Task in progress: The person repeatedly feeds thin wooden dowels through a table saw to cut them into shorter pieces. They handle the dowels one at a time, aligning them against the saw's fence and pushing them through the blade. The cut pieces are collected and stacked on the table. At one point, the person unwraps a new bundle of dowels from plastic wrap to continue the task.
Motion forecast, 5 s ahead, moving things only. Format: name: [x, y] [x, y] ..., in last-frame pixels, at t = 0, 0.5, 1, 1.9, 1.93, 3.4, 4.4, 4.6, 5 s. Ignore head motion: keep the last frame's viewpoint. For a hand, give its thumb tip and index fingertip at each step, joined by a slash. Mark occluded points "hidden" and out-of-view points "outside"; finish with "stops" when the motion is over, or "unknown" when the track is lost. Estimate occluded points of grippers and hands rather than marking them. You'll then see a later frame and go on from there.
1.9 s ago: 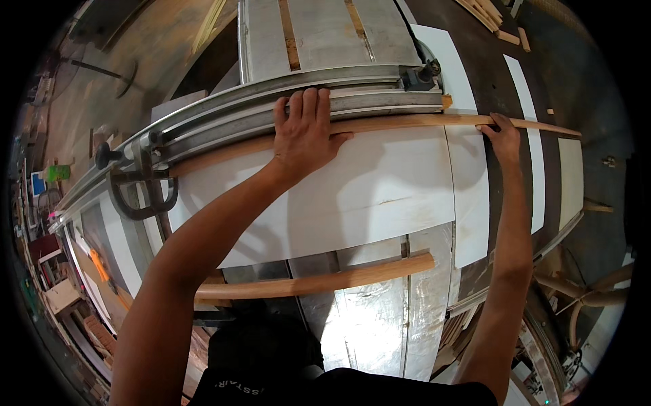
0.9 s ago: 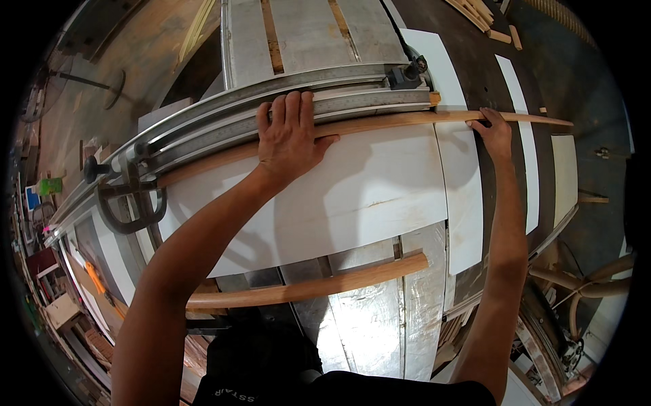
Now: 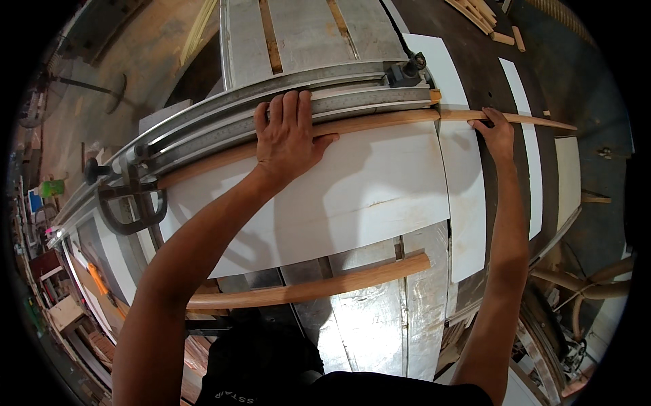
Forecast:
long rounded wooden dowel: [368, 122] [515, 132] [503, 184] [460, 215] [452, 211] [347, 128] [357, 126] [352, 124] [356, 128]
rounded wooden dowel piece: hidden [294, 133] [292, 136] [308, 226] [307, 231] [314, 277] stops
left hand: [334, 138]/[308, 95] [331, 135]/[306, 92] [336, 133]/[314, 89] [317, 243]/[325, 229] [318, 251]/[326, 237] [260, 159]/[237, 116] [339, 140]/[323, 93] [338, 140]/[318, 95] [345, 142]/[327, 99]
right hand: [472, 122]/[486, 107] [481, 143]/[493, 127] [455, 208]/[470, 185] [400, 226]/[422, 201] [385, 219]/[406, 194] [378, 115]/[402, 120] [379, 144]/[382, 132] [469, 118]/[480, 101] [488, 121]/[490, 110]

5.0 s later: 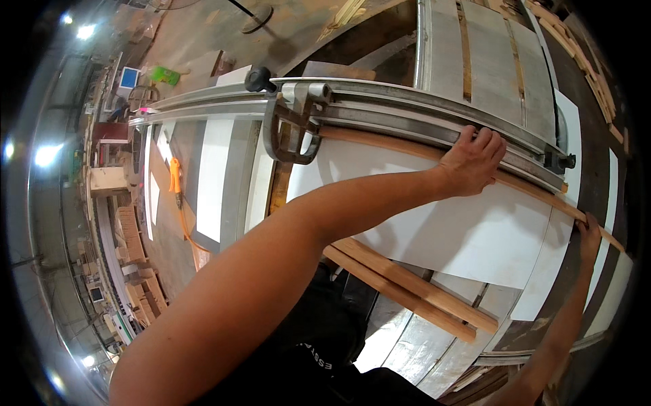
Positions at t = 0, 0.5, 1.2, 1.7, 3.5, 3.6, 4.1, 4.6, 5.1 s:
long rounded wooden dowel: [493, 174] [501, 175] [505, 176] [592, 231] [531, 222] [515, 213] [505, 187] [480, 170] [461, 162]
rounded wooden dowel piece: hidden hidden hidden [453, 155] [433, 228] [425, 240] [427, 252] stops
left hand: [492, 184]/[497, 143] [490, 179]/[498, 136] [489, 177]/[494, 135] [487, 175]/[496, 134] [437, 274]/[451, 252] [426, 284]/[439, 262] [453, 165]/[461, 128] [455, 159]/[462, 131] [452, 164]/[458, 129]
right hand: [583, 222]/[588, 213] [579, 222]/[588, 212] [578, 222]/[587, 212] [577, 227]/[587, 216] [503, 214]/[515, 202] [477, 200]/[490, 188] [525, 189]/[527, 193] [504, 176]/[497, 178] [477, 171]/[475, 173]

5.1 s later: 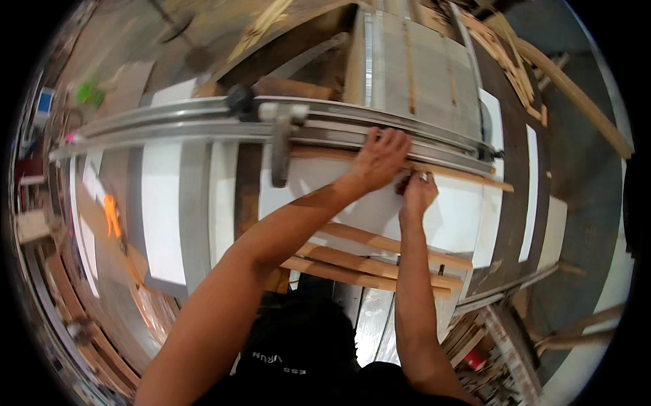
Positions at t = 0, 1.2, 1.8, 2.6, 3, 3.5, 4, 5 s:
long rounded wooden dowel: [407, 164] [422, 166] [419, 165] [418, 166] [418, 166] [404, 162] [397, 159] [383, 242]
left hand: [401, 167]/[406, 139] [396, 168]/[402, 134] [394, 166]/[400, 133] [395, 167]/[400, 133] [395, 168]/[401, 134] [393, 163]/[398, 133] [392, 165]/[397, 135] [363, 271]/[372, 238]
right hand: [419, 169]/[417, 171] [449, 167]/[450, 174] [446, 165]/[447, 172] [446, 166]/[447, 174] [445, 167]/[447, 174] [443, 163]/[444, 168] [438, 162]/[446, 170] [442, 272]/[447, 272]

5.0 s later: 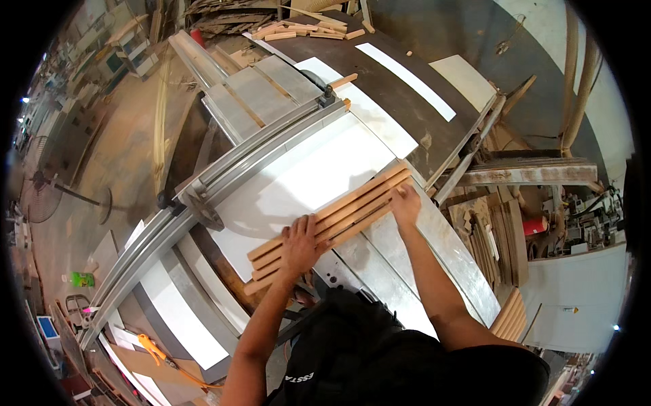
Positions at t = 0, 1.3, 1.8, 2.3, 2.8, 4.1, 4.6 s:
long rounded wooden dowel: [325, 212] [457, 302] [463, 306] [463, 304] [456, 302] [438, 301] [448, 304]
rounded wooden dowel piece: [337, 240] [452, 314] [449, 319] [446, 314] [451, 316] [446, 317] [446, 317]
rounded wooden dowel piece: [333, 230] [449, 304] [448, 308] [445, 308] stops
rounded wooden dowel piece: [329, 221] [462, 308] [465, 311] [465, 309] [458, 306] [452, 321] [451, 308]
left hand: [328, 242]/[312, 215] [442, 319]/[451, 299] [437, 330]/[448, 310] [432, 328]/[445, 314] [411, 327]/[425, 311] [426, 303]/[440, 292] [431, 312]/[441, 294]
right hand: [393, 190]/[400, 188] [396, 354]/[398, 348] [408, 360]/[404, 355] [413, 350]/[404, 346] [403, 352]/[403, 350] [385, 354]/[397, 354] [379, 356]/[390, 355]

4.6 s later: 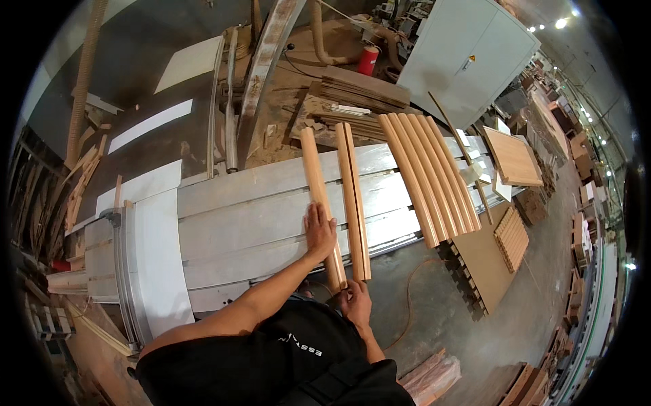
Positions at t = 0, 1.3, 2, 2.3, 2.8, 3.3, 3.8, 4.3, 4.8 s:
long rounded wooden dowel: [318, 208] [386, 184] [386, 186] [388, 189] [399, 199] hidden hidden hidden hidden
rounded wooden dowel piece: [359, 201] [397, 188] [397, 187] [402, 182] [414, 196] hidden hidden hidden hidden
rounded wooden dowel piece: [351, 202] [391, 190] [391, 187] [397, 184] [409, 197] hidden hidden hidden hidden
rounded wooden dowel piece: [325, 207] [392, 183] [391, 184] [393, 187] [403, 198] hidden hidden hidden hidden
row of rounded wooden dowels: [431, 177] [431, 177] [434, 180] [434, 172] [450, 194] [450, 194] hidden hidden hidden
left hand: [335, 221]/[321, 204] [379, 211]/[376, 187] [379, 207]/[373, 186] [380, 217]/[371, 204] [391, 297]/[385, 296] [393, 364]/[395, 362] [419, 363]/[419, 360] [438, 376]/[435, 370] [450, 377]/[448, 371]
right hand: [344, 293]/[350, 282] [431, 251]/[415, 244] [470, 219]/[475, 215] [457, 201]/[465, 197] [402, 254]/[398, 241] [373, 308]/[363, 302] [372, 375]/[361, 373] [374, 366]/[369, 360] outside

